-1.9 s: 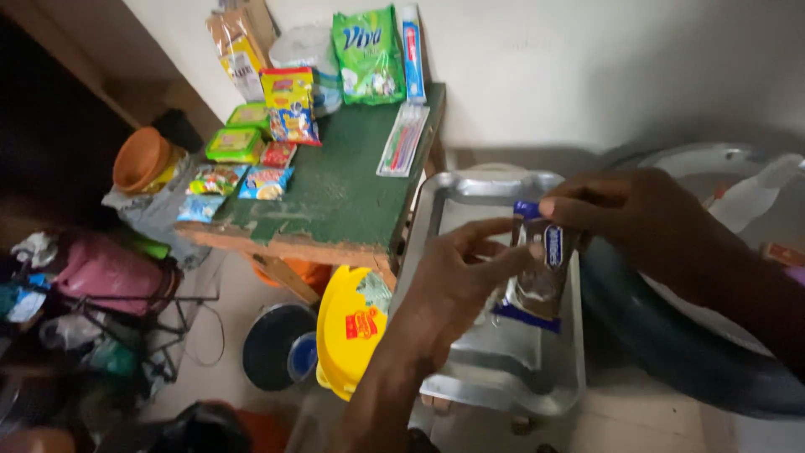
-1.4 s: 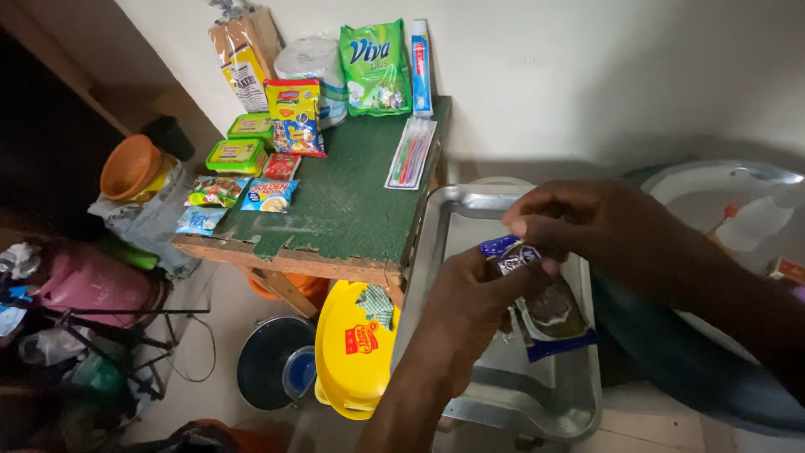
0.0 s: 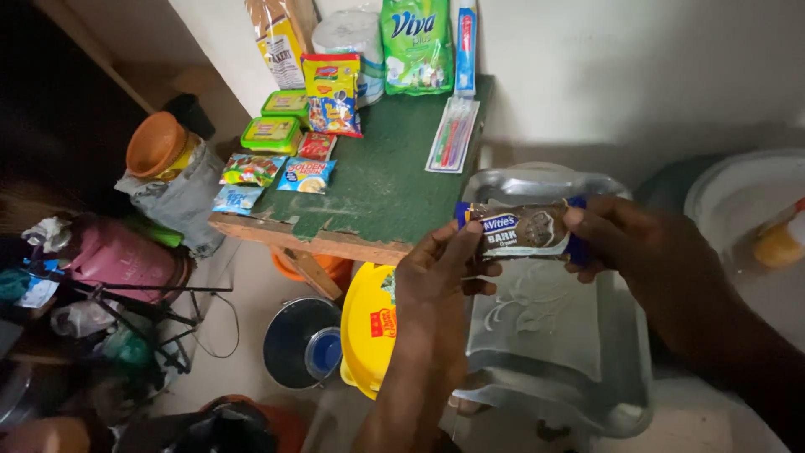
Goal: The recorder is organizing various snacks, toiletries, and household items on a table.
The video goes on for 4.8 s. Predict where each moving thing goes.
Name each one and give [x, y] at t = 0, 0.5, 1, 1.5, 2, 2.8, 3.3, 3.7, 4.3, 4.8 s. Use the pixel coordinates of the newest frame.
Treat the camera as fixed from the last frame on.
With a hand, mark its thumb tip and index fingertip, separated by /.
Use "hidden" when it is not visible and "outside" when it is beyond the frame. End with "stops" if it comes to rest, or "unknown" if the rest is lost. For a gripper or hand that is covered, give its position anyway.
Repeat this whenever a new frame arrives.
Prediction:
McVitie's dark biscuit packet: [521, 232] [436, 237] [445, 249] [411, 246] [309, 213] [285, 204] [288, 193] [288, 196] [286, 195] [281, 201]
left hand: [473, 228]/[479, 230] [408, 234]/[422, 230] [402, 250]/[411, 247] [376, 255]/[390, 257] [309, 242]/[318, 232] [289, 234]/[294, 228] [297, 222]/[299, 220] stops
right hand: [574, 225]/[578, 252] [514, 222]/[511, 257] [511, 223]/[505, 245] [471, 228]/[467, 249] [385, 218]/[389, 234] [342, 225]/[357, 228] [342, 216]/[358, 214] [339, 218]/[355, 216] [340, 215]/[352, 219] [341, 210]/[354, 218]

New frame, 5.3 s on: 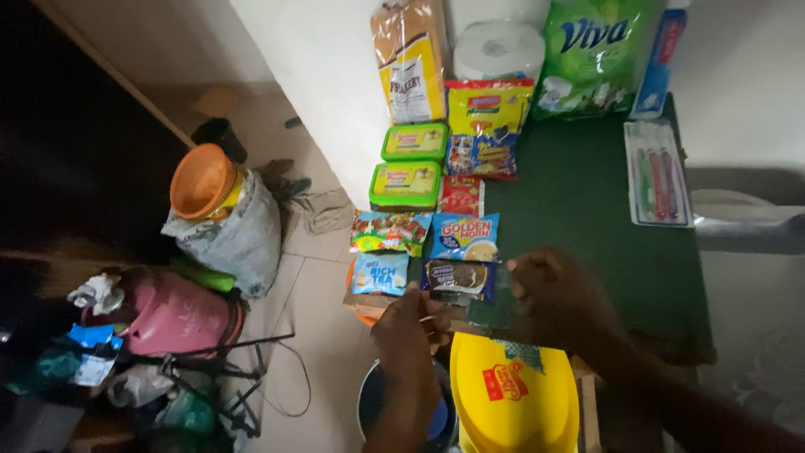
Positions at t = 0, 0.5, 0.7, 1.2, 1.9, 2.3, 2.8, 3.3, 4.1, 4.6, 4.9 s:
left hand: [411, 289]/[431, 306] [411, 261]/[447, 288] [452, 268]/[487, 291] [562, 328]/[586, 349] outside outside outside outside outside outside outside
right hand: [518, 269]/[514, 279] [536, 273]/[527, 274] [568, 284]/[560, 292] [708, 362]/[691, 353] outside outside outside outside outside outside outside

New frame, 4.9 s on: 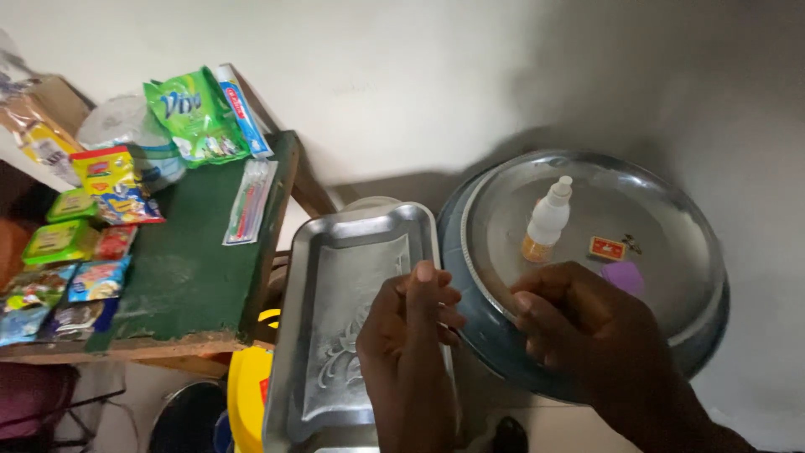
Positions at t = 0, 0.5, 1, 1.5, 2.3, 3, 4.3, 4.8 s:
white spray bottle with orange label: [546, 223] [546, 223] [546, 223] [546, 223] [546, 223] [546, 223] [555, 229] [566, 208]
left hand: [418, 269]/[448, 285] [398, 277]/[427, 289] [370, 308]/[402, 327] [361, 307]/[390, 325] [451, 258]/[472, 277] [482, 232]/[498, 255] [476, 200]/[492, 229] [489, 202]/[500, 232]
right hand: [527, 303]/[527, 302] [505, 310]/[509, 309] [484, 340]/[493, 340] [492, 319]/[494, 316] [584, 275]/[579, 262] [558, 242]/[576, 202] [550, 249]/[571, 221] [571, 233]/[565, 208]

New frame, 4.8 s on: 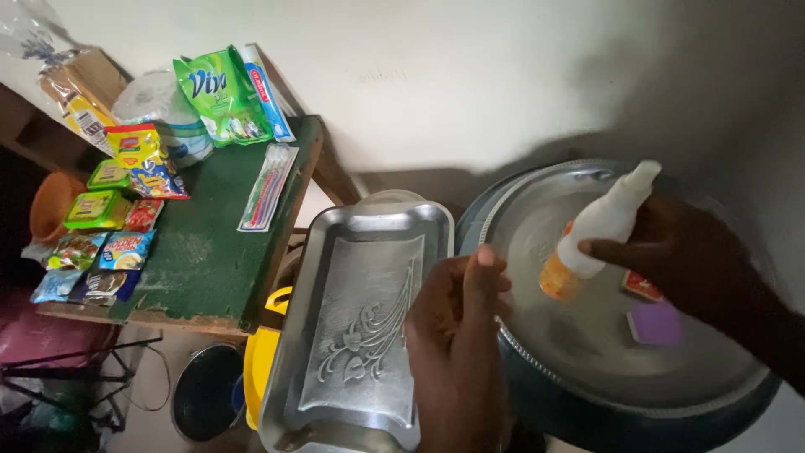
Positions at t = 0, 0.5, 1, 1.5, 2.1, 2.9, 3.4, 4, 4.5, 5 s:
white spray bottle with orange label: [597, 234] [603, 199] [521, 205] [435, 234] [418, 245] [366, 287] [286, 275] [241, 273] [245, 262] [253, 261]
left hand: [482, 248]/[500, 274] [461, 255]/[481, 292] [403, 292]/[454, 267] [401, 370]/[401, 285] [409, 382]/[395, 298] [380, 431]/[362, 343] [278, 396]/[281, 325] [229, 380]/[232, 312] [245, 368]/[243, 306] [259, 352]/[254, 296]
right hand: [600, 264]/[597, 233] [594, 188]/[623, 188] [505, 180]/[543, 198] [410, 204]/[460, 221] [391, 218]/[433, 230] [333, 279]/[364, 266] [238, 270]/[284, 262] [175, 268]/[232, 255] [182, 258]/[231, 251] [190, 256]/[236, 245]

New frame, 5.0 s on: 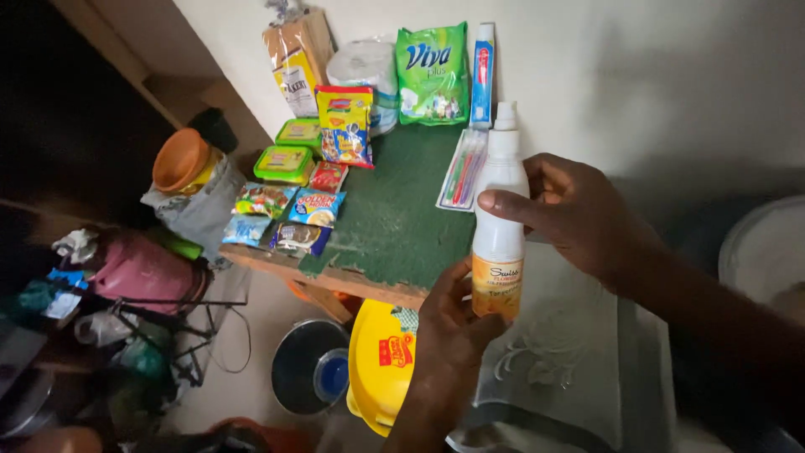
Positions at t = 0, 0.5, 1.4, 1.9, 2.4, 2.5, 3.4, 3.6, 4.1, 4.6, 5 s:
white spray bottle with orange label: [499, 224] [432, 177] [387, 159] [385, 152] [376, 120] [379, 112] [400, 101] [405, 101] [408, 104] [411, 106] [407, 102]
left hand: [505, 320]/[486, 261] [437, 268]/[442, 224] [395, 234]/[400, 195] [388, 233]/[388, 202] [387, 235]/[387, 206] [388, 234]/[389, 206] [392, 235]/[397, 211] [390, 232]/[396, 212] [385, 229]/[388, 205] [391, 223]/[395, 201] [405, 229]/[406, 207]
right hand: [491, 201]/[500, 202] [423, 156]/[451, 160] [398, 153]/[418, 150] [393, 152]/[413, 146] [392, 123]/[409, 121] [394, 115]/[412, 114] [407, 102]/[421, 100] [412, 103]/[425, 100] [414, 105]/[428, 103] [416, 109]/[430, 102] [410, 106]/[426, 100]

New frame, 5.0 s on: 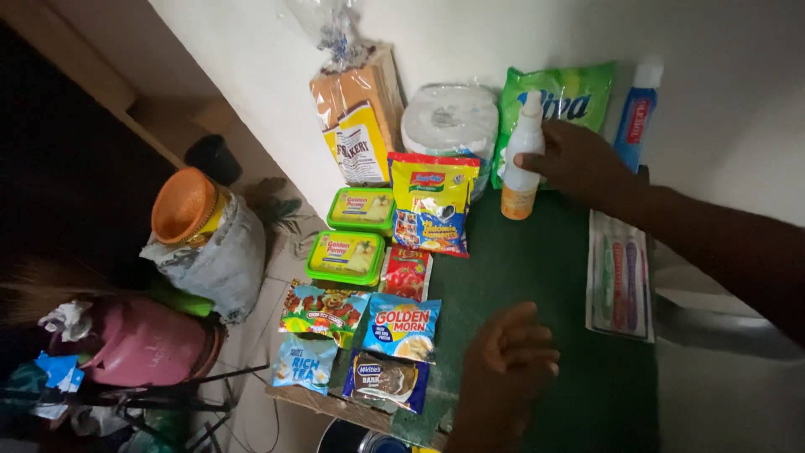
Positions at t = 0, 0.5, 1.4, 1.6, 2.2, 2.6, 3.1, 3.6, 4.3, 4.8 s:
left hand: [551, 365]/[529, 312] [553, 374]/[533, 323] [545, 389]/[526, 335] [549, 390]/[529, 332] [555, 379]/[536, 326] [543, 346]/[527, 296] [531, 315]/[498, 243] [565, 396]/[522, 296] outside unknown
right hand: [518, 161]/[532, 148] [521, 176]/[536, 160] [520, 167]/[535, 152] [519, 169]/[539, 152] [510, 189]/[536, 157] [515, 193]/[555, 155] [568, 211]/[594, 152] [643, 337]/[654, 228] outside unknown

